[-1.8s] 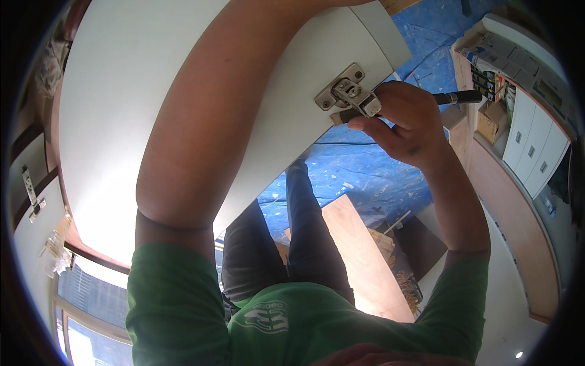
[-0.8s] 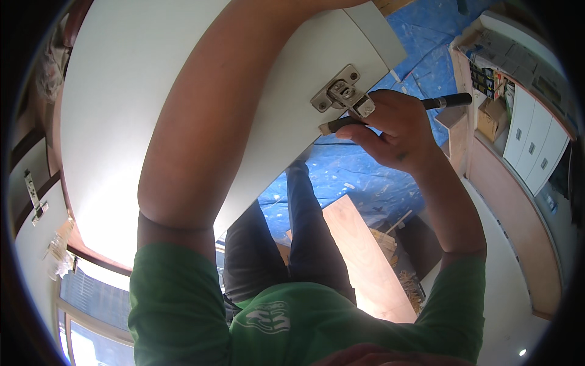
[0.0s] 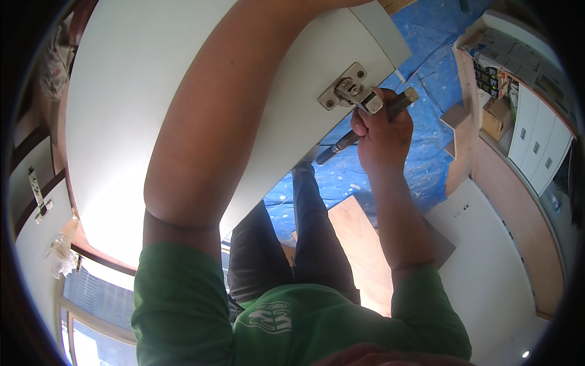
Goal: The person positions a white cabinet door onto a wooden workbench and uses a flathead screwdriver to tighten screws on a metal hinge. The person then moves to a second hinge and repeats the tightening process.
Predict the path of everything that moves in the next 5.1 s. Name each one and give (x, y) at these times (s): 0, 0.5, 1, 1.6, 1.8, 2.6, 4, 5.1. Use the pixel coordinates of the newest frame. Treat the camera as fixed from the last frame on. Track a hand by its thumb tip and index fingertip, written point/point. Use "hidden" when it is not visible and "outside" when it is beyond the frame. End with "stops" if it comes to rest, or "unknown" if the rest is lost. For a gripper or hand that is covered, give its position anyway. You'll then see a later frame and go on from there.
flat metal file with black handle: (370, 125) (353, 155) (345, 208) (347, 209) (351, 207) (340, 181) (336, 171) (313, 178)
left hand: outside outside outside (319, 132)/(342, 100) (317, 197)/(327, 176) (341, 192)/(337, 198) (339, 179)/(334, 173) (295, 217)/(288, 189)
right hand: (372, 89)/(363, 102) (337, 132)/(341, 134) (362, 163)/(346, 172) (374, 161)/(346, 167) (382, 154)/(352, 165) (366, 120)/(349, 125) (375, 96)/(376, 126) (374, 89)/(364, 98)

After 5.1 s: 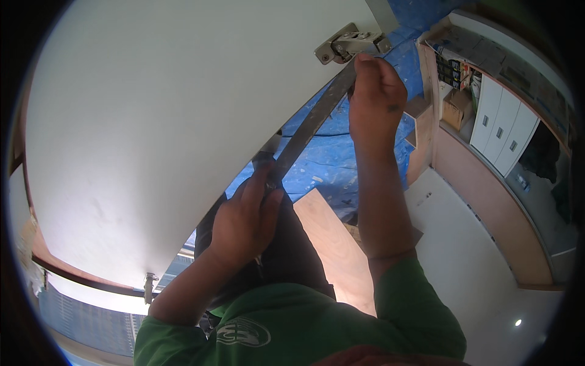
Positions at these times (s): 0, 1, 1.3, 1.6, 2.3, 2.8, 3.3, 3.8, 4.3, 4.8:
flat metal file with black handle: (297, 146) (294, 147) (292, 146) (306, 152) (351, 135) (317, 118) (336, 132) (338, 132) (334, 141) (338, 137)
left hand: (276, 195)/(267, 164) (270, 199)/(260, 168) (271, 195)/(261, 162) (290, 194)/(281, 170) (321, 105)/(340, 66) (306, 29)/(310, 4) outside outside outside outside
right hand: (361, 56)/(349, 66) (357, 59)/(354, 90) (358, 56)/(347, 79) (372, 82)/(350, 85) (369, 78)/(352, 90) (308, 81)/(312, 80) (347, 75)/(324, 91) (344, 77)/(324, 94) (338, 79)/(323, 98) (344, 76)/(328, 94)

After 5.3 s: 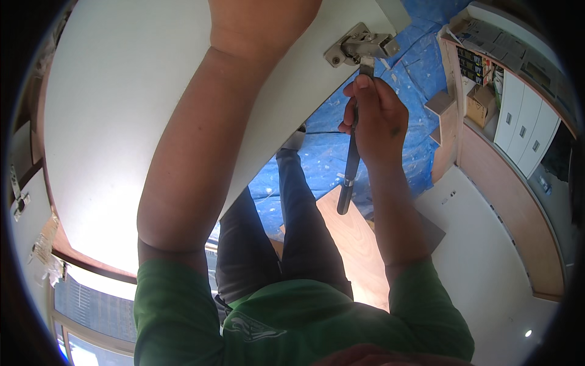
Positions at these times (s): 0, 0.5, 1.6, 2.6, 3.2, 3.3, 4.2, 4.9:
flat metal file with black handle: (356, 137) (357, 136) (320, 136) (325, 142) (337, 188) (348, 168) (342, 137) (343, 150)
right hand: (358, 78)/(343, 96) (354, 84)/(340, 104) (339, 77)/(325, 91) (318, 96)/(320, 101) (344, 145)/(328, 158) (350, 134)/(335, 149) (335, 114)/(331, 134) (333, 120)/(332, 141)

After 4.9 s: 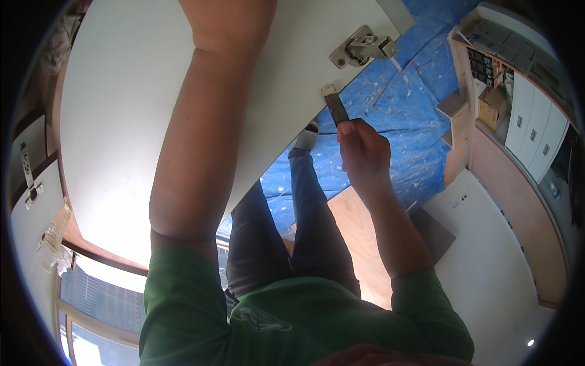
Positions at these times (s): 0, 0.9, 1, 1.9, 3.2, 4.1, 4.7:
flat metal file with black handle: (351, 148) (355, 157) (356, 149) (358, 132) (360, 120) (378, 130) (333, 114)
right hand: (342, 120)/(340, 140) (347, 124)/(342, 145) (346, 124)/(341, 146) (346, 106)/(341, 133) (351, 100)/(344, 129) (382, 93)/(364, 107) (331, 79)/(325, 91)

